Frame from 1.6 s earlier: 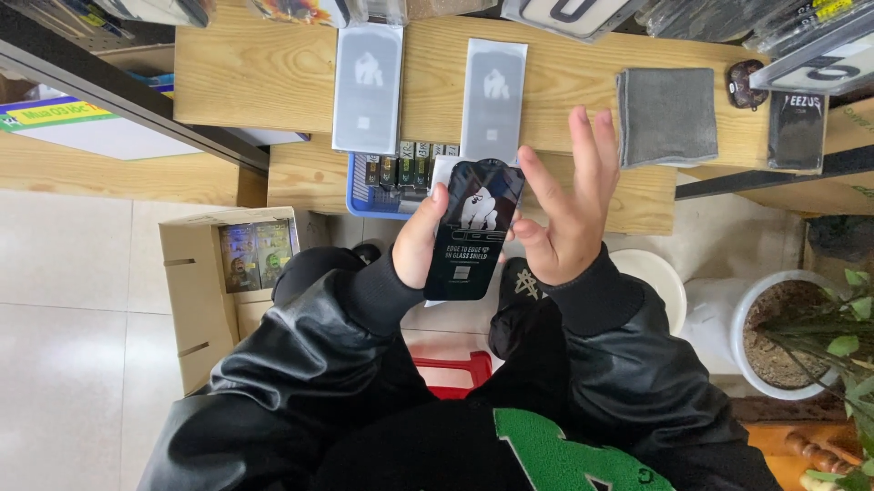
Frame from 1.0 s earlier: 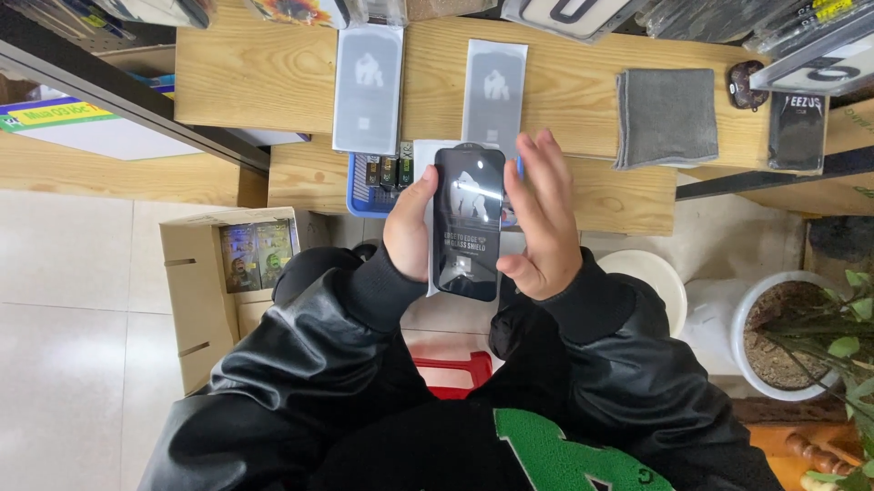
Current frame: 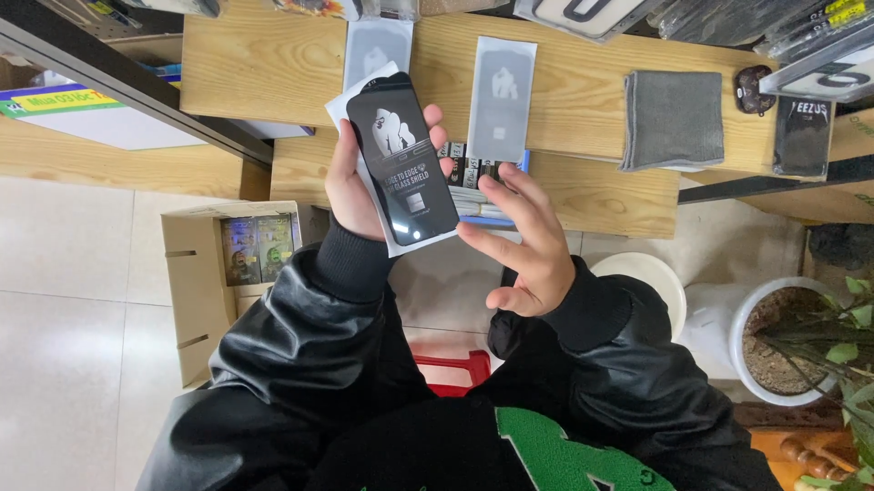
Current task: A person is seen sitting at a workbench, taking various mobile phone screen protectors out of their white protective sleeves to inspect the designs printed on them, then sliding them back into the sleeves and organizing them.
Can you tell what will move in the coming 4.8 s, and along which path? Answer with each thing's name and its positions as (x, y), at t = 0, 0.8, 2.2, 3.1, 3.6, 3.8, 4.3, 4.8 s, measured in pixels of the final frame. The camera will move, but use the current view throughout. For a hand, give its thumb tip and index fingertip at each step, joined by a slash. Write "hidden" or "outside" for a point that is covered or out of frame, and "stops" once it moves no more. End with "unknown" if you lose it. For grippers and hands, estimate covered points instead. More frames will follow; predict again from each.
black gorilla-print screen protector: (402, 160) (418, 170) (402, 169) (425, 173) (445, 182) (453, 190) (487, 225) (490, 221)
white protective sleeve: (371, 177) (396, 193) (369, 183) (403, 192) (422, 189) (431, 192) (464, 213) (474, 199)
left hand: (348, 121)/(419, 105) (355, 127)/(454, 116) (325, 122)/(432, 100) (367, 129)/(436, 107) (417, 139)/(440, 121) (438, 148)/(444, 116) (507, 229)/(513, 144) (525, 253)/(509, 150)
right hand: (493, 315)/(459, 231) (458, 329)/(426, 269) (477, 269)/(472, 233) (466, 303)/(455, 261) (462, 322)/(442, 275) (467, 322)/(443, 276) (510, 269)/(491, 214) (523, 219)/(529, 144)

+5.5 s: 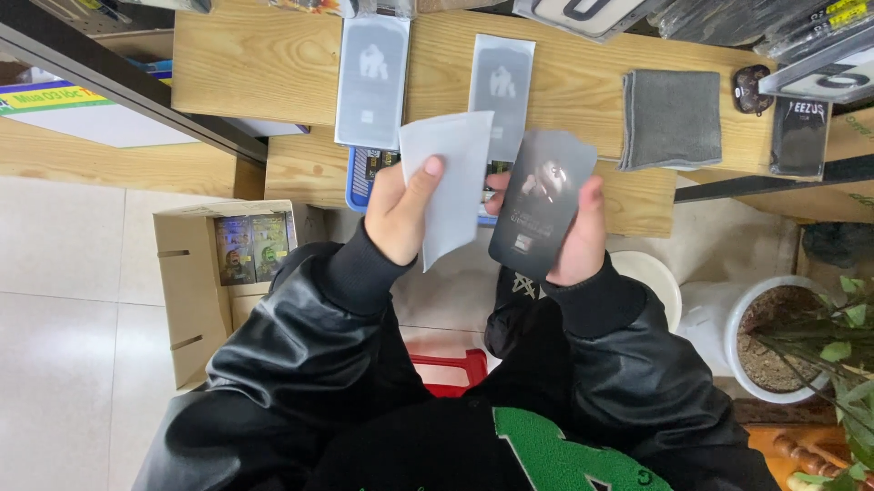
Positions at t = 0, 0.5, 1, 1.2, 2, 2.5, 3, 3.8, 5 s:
black gorilla-print screen protector: (542, 205) (557, 212) (548, 214) (550, 219) (575, 224) (559, 237) (571, 230) (548, 206) (571, 174)
white protective sleeve: (448, 188) (451, 189) (455, 197) (455, 203) (471, 212) (475, 220) (468, 218) (457, 219) (486, 198)
left hand: (429, 150)/(453, 192) (442, 160)/(445, 191) (450, 166)/(451, 198) (450, 172)/(449, 202) (468, 176)/(462, 210) (476, 188)/(469, 219) (467, 186)/(464, 218) (472, 184)/(466, 221) (463, 202)/(483, 179)
right hand: (595, 183)/(513, 163) (628, 184)/(518, 188) (619, 182)/(511, 194) (620, 191)/(512, 194) (652, 195)/(525, 197) (622, 209)/(537, 210) (644, 199)/(537, 191) (616, 175)/(516, 161) (578, 195)/(624, 122)

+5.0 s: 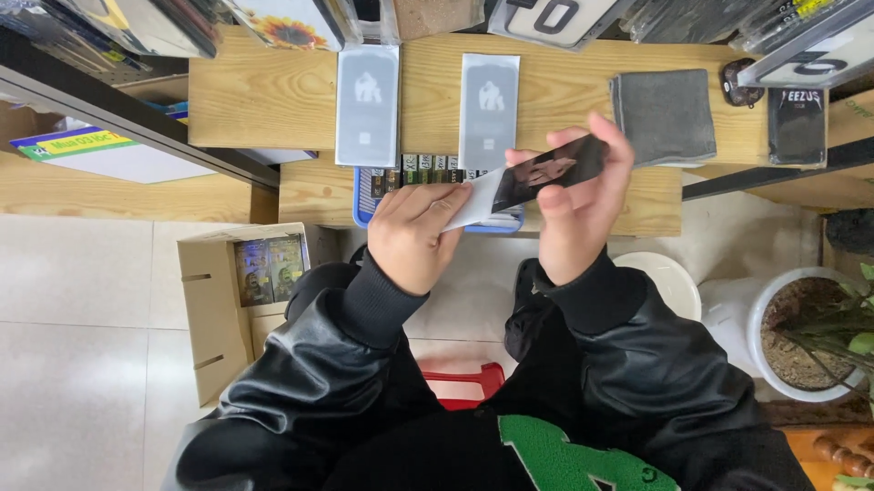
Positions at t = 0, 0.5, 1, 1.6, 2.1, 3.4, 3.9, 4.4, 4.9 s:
black gorilla-print screen protector: (544, 175) (463, 224) (457, 232) (439, 212) (471, 249) (419, 211) (440, 248) (379, 132) (376, 107)
white protective sleeve: (474, 205) (462, 229) (457, 232) (439, 212) (471, 249) (419, 214) (440, 248) (379, 132) (376, 107)
left hand: (452, 210)/(468, 187) (480, 200)/(477, 200) (472, 197)/(467, 194) (398, 158)/(421, 167) (478, 209)/(462, 219) (406, 179)/(473, 178) (457, 217)/(484, 183) (361, 129)/(332, 84) (354, 112)/(353, 86)
right hand: (548, 194)/(591, 123) (484, 208)/(493, 160) (485, 203)/(491, 152) (440, 261)/(440, 286) (497, 190)/(487, 205) (416, 311)/(397, 264) (447, 254)/(448, 171) (500, 158)/(508, 134) (499, 154)/(516, 129)

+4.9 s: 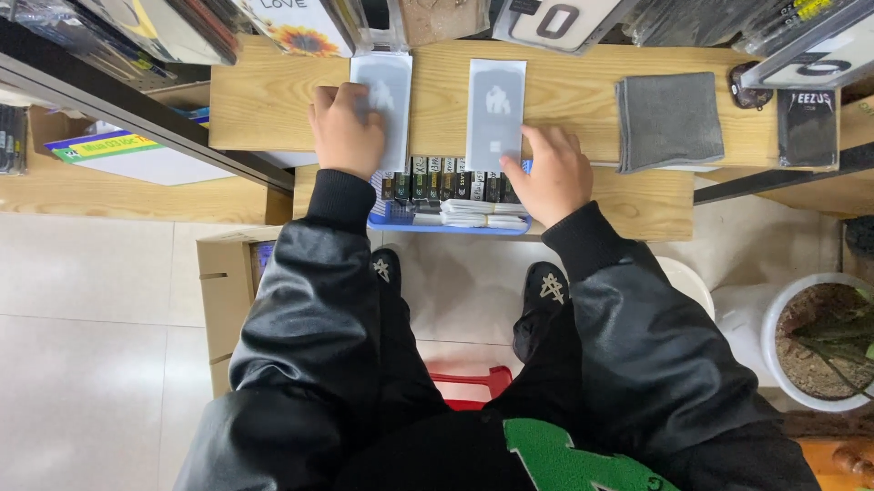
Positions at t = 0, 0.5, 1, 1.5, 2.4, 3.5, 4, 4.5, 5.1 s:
black gorilla-print screen protector: (494, 116) (494, 116) (504, 115) (474, 174) (476, 211) (470, 202) (476, 176) (535, 263) (601, 191)
white protective sleeve: (494, 116) (494, 116) (504, 115) (474, 174) (476, 211) (470, 202) (473, 206) (524, 289) (521, 301)
left hand: (366, 117)/(365, 92) (400, 119)/(354, 84) (417, 117)/(369, 75) (429, 132)/(481, 124) (504, 236)/(520, 186) (489, 184)/(506, 179) (491, 200)/(509, 186) (522, 271)/(569, 268) (508, 247)/(578, 281)
right hand: (506, 157)/(523, 133) (499, 154)/(531, 121) (514, 152)/(523, 170) (497, 219)/(498, 222) (470, 271)/(481, 293) (468, 264)/(476, 279) (493, 239)/(491, 239) (582, 228)/(523, 184) (705, 131)/(639, 112)

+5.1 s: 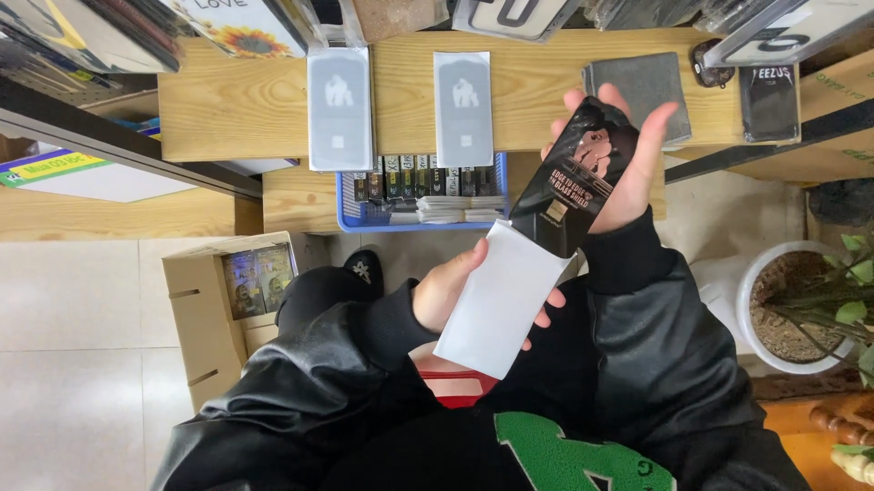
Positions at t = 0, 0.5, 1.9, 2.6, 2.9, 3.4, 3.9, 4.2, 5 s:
black gorilla-print screen protector: (572, 179) (520, 216) (457, 236) (426, 212) (415, 206) (448, 229) (443, 228) (430, 221) (426, 210)
white protective sleeve: (500, 299) (488, 304) (420, 180) (379, 160) (366, 154) (410, 173) (405, 171) (384, 166) (384, 160)
left hand: (483, 243)/(557, 272) (468, 224)/(546, 251) (420, 182)/(495, 196) (368, 155)/(447, 156) (358, 159)/(447, 168) (413, 181)/(480, 187) (396, 168)/(463, 167) (378, 160)/(453, 160) (379, 173)/(455, 175)
right hand: (671, 111)/(605, 95) (595, 142)/(533, 130) (490, 240)/(464, 165) (443, 332)/(401, 268) (434, 352)/(388, 299) (471, 236)/(467, 152) (447, 307)/(410, 229) (436, 335)/(394, 260) (444, 343)/(392, 285)

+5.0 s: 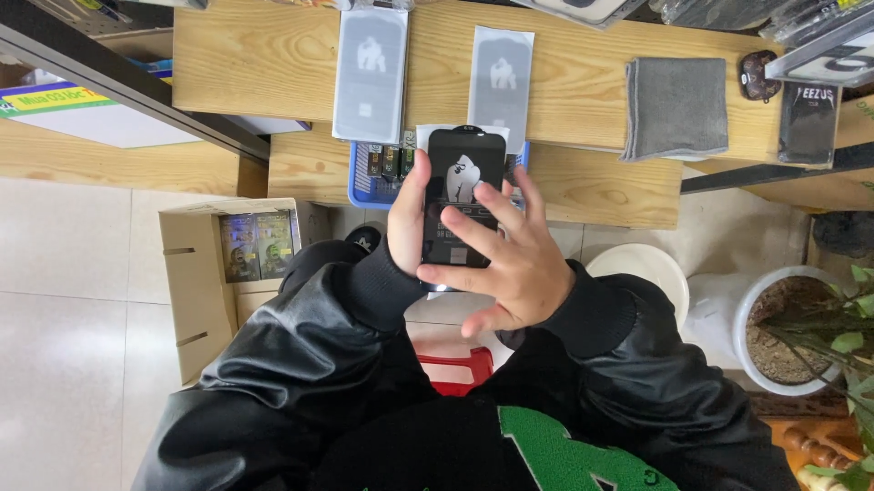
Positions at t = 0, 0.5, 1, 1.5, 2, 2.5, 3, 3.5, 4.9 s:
black gorilla-print screen protector: (462, 198) (486, 242) (469, 208) (484, 235) (494, 248) (487, 232) (489, 220) (481, 222) (412, 157)
white protective sleeve: (423, 139) (474, 172) (438, 144) (474, 179) (490, 193) (462, 174) (444, 216) (444, 217) (388, 192)
left hand: (416, 152)/(497, 164) (467, 181)/(532, 213) (424, 147)/(512, 174) (469, 201)/(491, 187) (490, 196)/(536, 198) (462, 189)/(530, 211) (452, 171)/(524, 181) (450, 163)/(514, 178) (352, 111)/(444, 109)
right hand: (467, 338)/(418, 273) (538, 247)/(513, 160) (459, 355)/(413, 288) (493, 295)/(457, 218) (525, 263)/(510, 175) (536, 241)/(527, 151) (540, 229)/(540, 138) (522, 274)/(526, 154) (503, 326)/(466, 243)

